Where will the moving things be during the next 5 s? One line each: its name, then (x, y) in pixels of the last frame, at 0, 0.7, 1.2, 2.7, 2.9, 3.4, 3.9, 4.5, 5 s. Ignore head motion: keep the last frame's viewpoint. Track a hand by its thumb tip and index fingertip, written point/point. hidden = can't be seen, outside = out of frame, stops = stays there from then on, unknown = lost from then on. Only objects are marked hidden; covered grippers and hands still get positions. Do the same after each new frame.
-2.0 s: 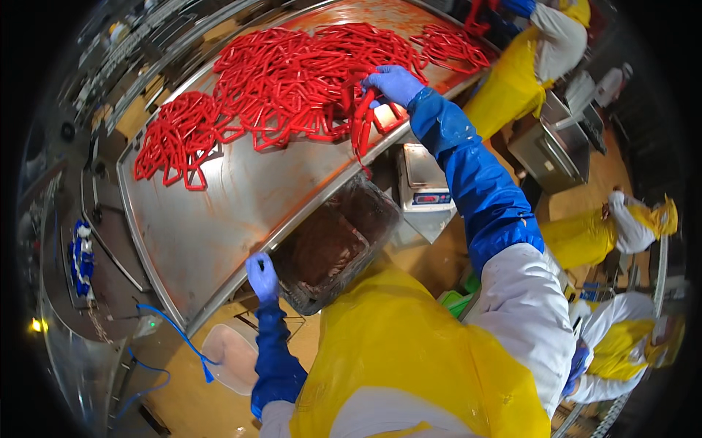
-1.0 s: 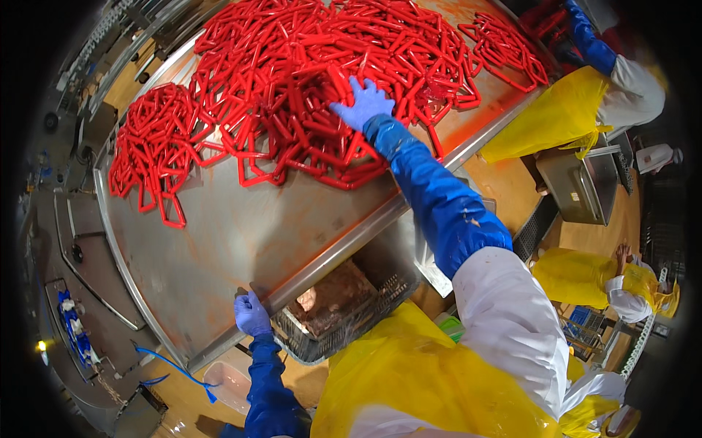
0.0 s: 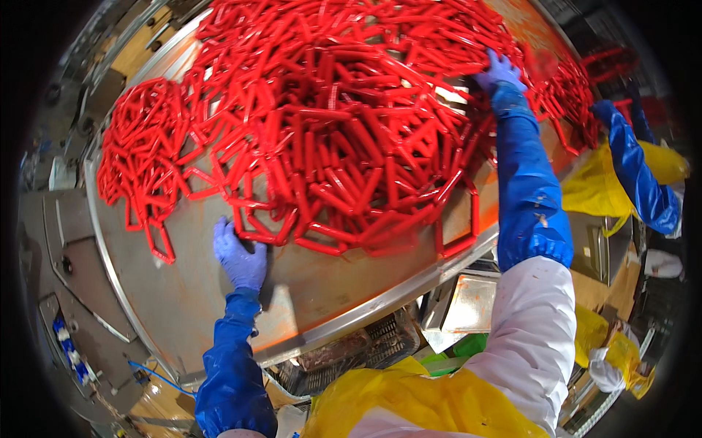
heap of linked red sausages: (346, 142) (374, 157) (419, 217) stops
left hand: (260, 239)/(234, 221) (319, 178)/(289, 159) (285, 365)/(274, 342) outside outside (250, 392)/(240, 390) (256, 383)/(245, 379) (258, 381)/(244, 376) (213, 386)/(198, 376)
right hand: (476, 74)/(494, 50) (400, 332)/(406, 316) (347, 371)/(356, 363) (246, 424)/(246, 418) outside (340, 313)/(346, 305) (332, 298)/(340, 290) stops

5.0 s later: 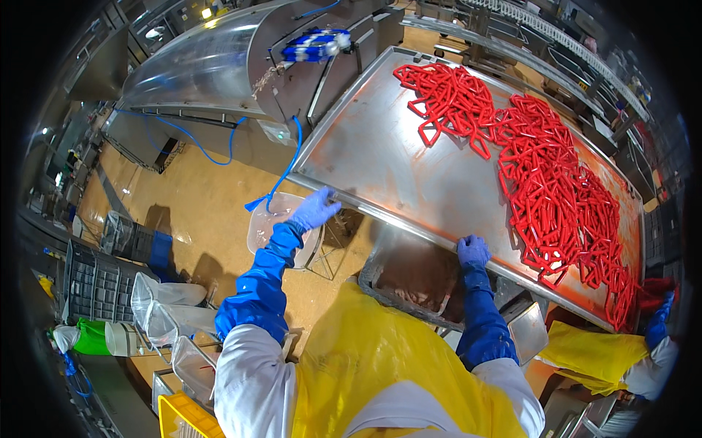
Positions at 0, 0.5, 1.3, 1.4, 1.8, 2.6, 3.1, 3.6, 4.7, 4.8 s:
long chain of red sausages: hidden (397, 98) (370, 126) (373, 124) (390, 119) (399, 133) (424, 184) (424, 190) (409, 135) (405, 135)
left hand: (337, 206)/(330, 193) (348, 237)/(349, 226) (358, 267)/(360, 263) (373, 240)/(378, 238) (429, 236)/(427, 236) (398, 146)/(392, 142) (433, 244)/(438, 250) (419, 278)/(421, 283) (417, 220)/(414, 214) (421, 223)/(418, 217)
right hand: (462, 241)/(468, 243) (460, 238)/(465, 240) (411, 206)/(414, 204) (403, 217)/(400, 219) (435, 276)/(428, 276) (587, 223)/(573, 223) (436, 286)/(427, 293) (419, 288)/(418, 290) (492, 182)/(490, 192) (494, 177)/(488, 180)

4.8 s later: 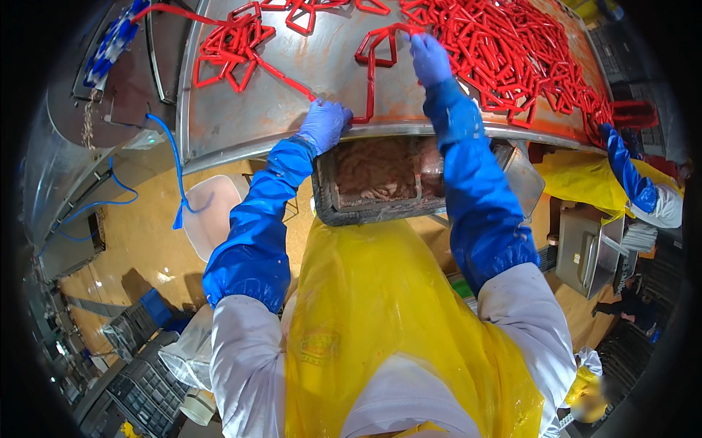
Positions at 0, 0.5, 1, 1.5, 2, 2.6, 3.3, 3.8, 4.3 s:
long chain of red sausages: (247, 55) (256, 53) (259, 55) (256, 61) (257, 55) (258, 44) (252, 51) (267, 40) (268, 42)
left hand: (349, 123)/(342, 117) (319, 125)/(318, 116) (379, 124)/(377, 121) (364, 122)/(362, 126) (354, 128)/(354, 136) (368, 114)/(363, 109) (325, 105)/(326, 111) (327, 119)/(334, 120) (335, 134)/(337, 122)
right hand: (413, 34)/(406, 39) (434, 113)/(418, 114) (395, 117)/(389, 125) (367, 130)/(367, 136) (353, 141)/(352, 135) (366, 125)/(365, 117) (342, 131)/(340, 126) (332, 121)/(331, 117) (346, 115)/(341, 121)

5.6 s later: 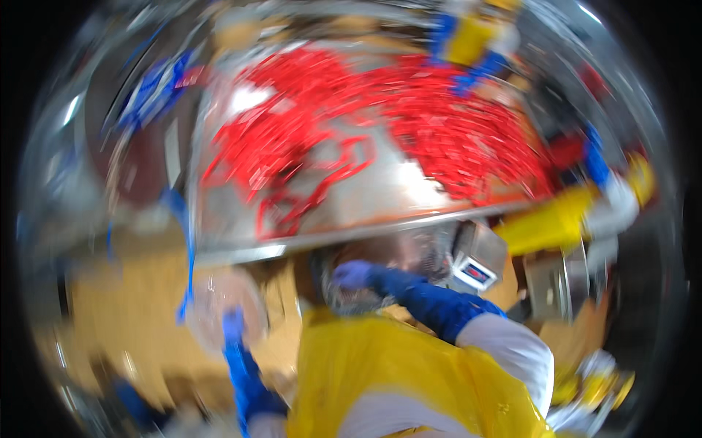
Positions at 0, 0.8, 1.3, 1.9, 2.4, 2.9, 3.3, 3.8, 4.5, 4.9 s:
left hand: (239, 298)/(242, 305) (261, 267)/(250, 260) (314, 330)/(306, 319) (269, 317)/(249, 314) (272, 318)/(250, 314) (273, 317)/(255, 314) stops
right hand: (336, 283)/(335, 281) (357, 268)/(358, 278) (409, 322)/(399, 319) (399, 231)/(406, 212) stops

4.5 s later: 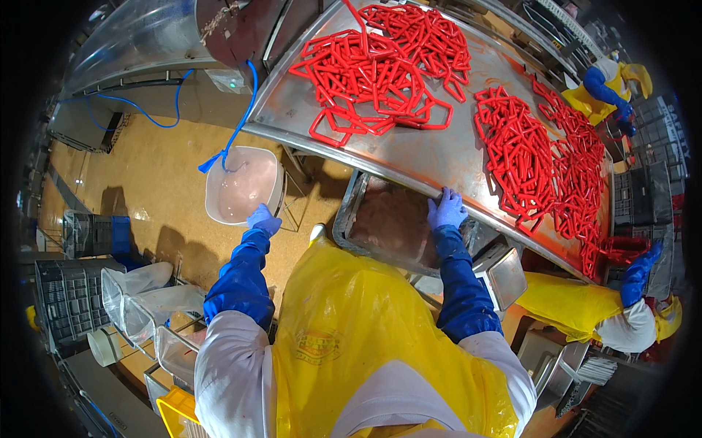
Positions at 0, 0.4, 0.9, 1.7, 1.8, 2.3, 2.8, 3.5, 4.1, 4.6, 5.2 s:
left hand: (277, 221)/(265, 212) (276, 220)/(264, 211) (276, 221)/(265, 212) (276, 220)/(264, 210) (276, 220)/(264, 211) (276, 221)/(262, 209) (279, 220)/(266, 210) (335, 134)/(331, 123) (376, 174)/(374, 166) (386, 133)/(384, 127) (394, 120)/(390, 114)
right hand: (431, 203)/(447, 189) (431, 202)/(447, 189) (431, 202)/(447, 188) (430, 202)/(447, 189) (430, 202)/(447, 189) (430, 202)/(446, 188) (431, 203)/(448, 189) (428, 201)/(443, 187) (345, 166)/(329, 146) (386, 174)/(390, 171) (409, 137)/(415, 118)

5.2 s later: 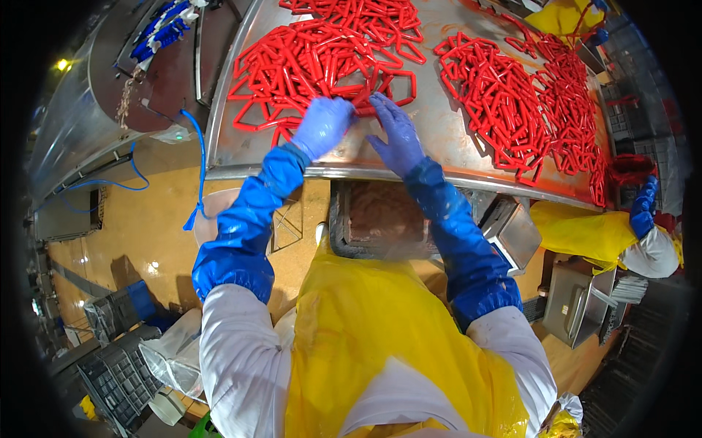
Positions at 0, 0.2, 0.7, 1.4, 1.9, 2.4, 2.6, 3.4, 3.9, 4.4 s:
long chain of red sausages: (309, 71) (305, 79) (316, 77) (322, 80) (323, 87) (321, 86) (322, 84) (324, 83) (317, 88) (326, 86)
left hand: (354, 120)/(347, 114) (353, 166)/(352, 158) (289, 118)/(283, 113) (364, 173)/(361, 166) (382, 185)/(383, 186) (383, 174)/(375, 183) (398, 172)/(395, 166) (372, 163)/(371, 173) (352, 137)/(349, 150) (358, 155)/(362, 157)
right hand: (376, 136)/(375, 114) (385, 171)/(385, 169) (565, 180)/(562, 186) (457, 137)/(455, 141) (396, 178)/(386, 182) (376, 195)/(374, 195) (399, 171)/(398, 162) (366, 188)/(363, 186) (381, 189)/(381, 184) (362, 174)/(364, 171)

